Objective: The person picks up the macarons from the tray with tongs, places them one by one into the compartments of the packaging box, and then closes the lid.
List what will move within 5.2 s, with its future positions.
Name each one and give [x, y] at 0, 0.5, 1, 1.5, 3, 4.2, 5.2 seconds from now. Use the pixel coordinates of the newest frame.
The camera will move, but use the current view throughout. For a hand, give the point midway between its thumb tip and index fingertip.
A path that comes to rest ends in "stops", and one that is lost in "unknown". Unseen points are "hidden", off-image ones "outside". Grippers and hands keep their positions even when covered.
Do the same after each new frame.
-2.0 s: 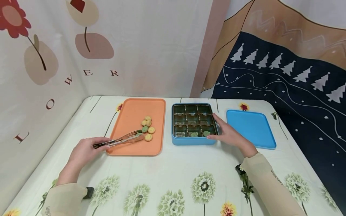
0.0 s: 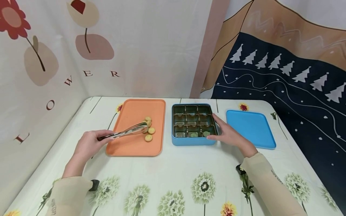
metal tongs: [124, 133] [129, 130] [135, 128] [142, 128] [156, 128] [152, 125] [135, 128]
green macaron: [144, 127] [149, 125] [154, 124] [162, 125] [176, 127] [180, 135] [180, 135]
left hand: [108, 136] [114, 134] [120, 132] [127, 131] [141, 131] [137, 128] [120, 132]

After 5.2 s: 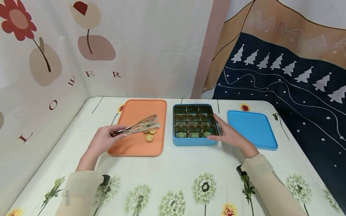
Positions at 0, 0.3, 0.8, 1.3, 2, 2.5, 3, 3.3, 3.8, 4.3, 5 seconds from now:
metal tongs: [136, 128] [132, 129] [128, 131] [127, 133] [127, 135] [127, 135] [125, 134] [125, 133] [127, 131] [130, 129] [135, 127]
green macaron: [146, 131] [146, 131] [146, 131] [146, 131] [146, 131] [145, 129] [144, 128] [144, 127] [146, 126] [149, 124] [154, 121]
left hand: [122, 132] [118, 133] [114, 135] [112, 137] [113, 139] [113, 139] [112, 138] [112, 137] [113, 136] [115, 133] [121, 130]

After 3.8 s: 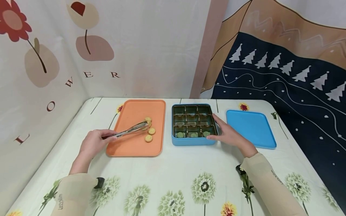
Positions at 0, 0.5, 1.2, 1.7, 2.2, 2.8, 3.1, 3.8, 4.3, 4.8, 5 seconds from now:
metal tongs: [126, 132] [129, 129] [134, 127] [140, 125] [144, 123] [150, 120] [154, 119] [158, 119] [160, 120] [159, 120] [155, 119]
green macaron: [145, 126] [148, 124] [153, 122] [157, 119] [162, 118] [168, 116] [171, 115] [176, 116] [178, 117] [179, 124] [179, 124]
left hand: [111, 136] [114, 134] [120, 131] [125, 129] [129, 127] [135, 123] [139, 122] [145, 122] [147, 124] [146, 123] [142, 123]

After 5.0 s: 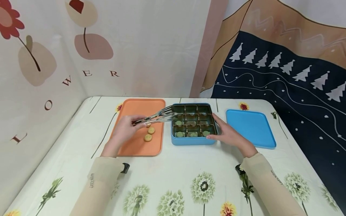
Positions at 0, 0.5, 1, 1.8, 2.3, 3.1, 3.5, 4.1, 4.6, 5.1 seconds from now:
metal tongs: [154, 118] [145, 118] [138, 120] [135, 124] [134, 126] [134, 127] [133, 128] [132, 125] [134, 122] [138, 119]
yellow macaron: [148, 124] [148, 124] [148, 124] [148, 124] [148, 124] [148, 124] [149, 123] [149, 119] [151, 116] [155, 113]
left hand: [141, 122] [131, 122] [124, 124] [121, 128] [120, 130] [120, 132] [119, 133] [118, 130] [119, 127] [123, 123]

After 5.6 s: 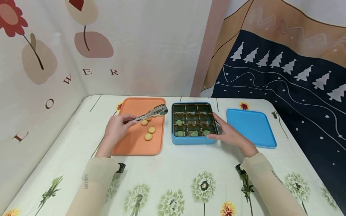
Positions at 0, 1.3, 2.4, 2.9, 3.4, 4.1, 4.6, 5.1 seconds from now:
metal tongs: [146, 116] [170, 115] [168, 114] [157, 112] [148, 113] [139, 115] [136, 117] [135, 118]
yellow macaron: [163, 111] [187, 112] [191, 124] stops
left hand: [131, 120] [156, 119] [156, 118] [144, 116] [134, 117] [124, 119] [122, 121] [121, 122]

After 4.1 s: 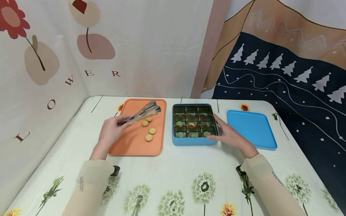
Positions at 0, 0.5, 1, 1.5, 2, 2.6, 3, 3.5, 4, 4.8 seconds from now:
metal tongs: [139, 116] [137, 118] [136, 119] [135, 120] [136, 121] [136, 122] [136, 122] [136, 121] [136, 119] [142, 115]
yellow macaron: [149, 119] [149, 119] [149, 119] [149, 119] [149, 119] [149, 119] [150, 119] [150, 117] [152, 113] [158, 110]
left hand: [125, 119] [123, 122] [122, 123] [121, 124] [122, 125] [122, 126] [122, 126] [121, 126] [122, 124] [127, 119]

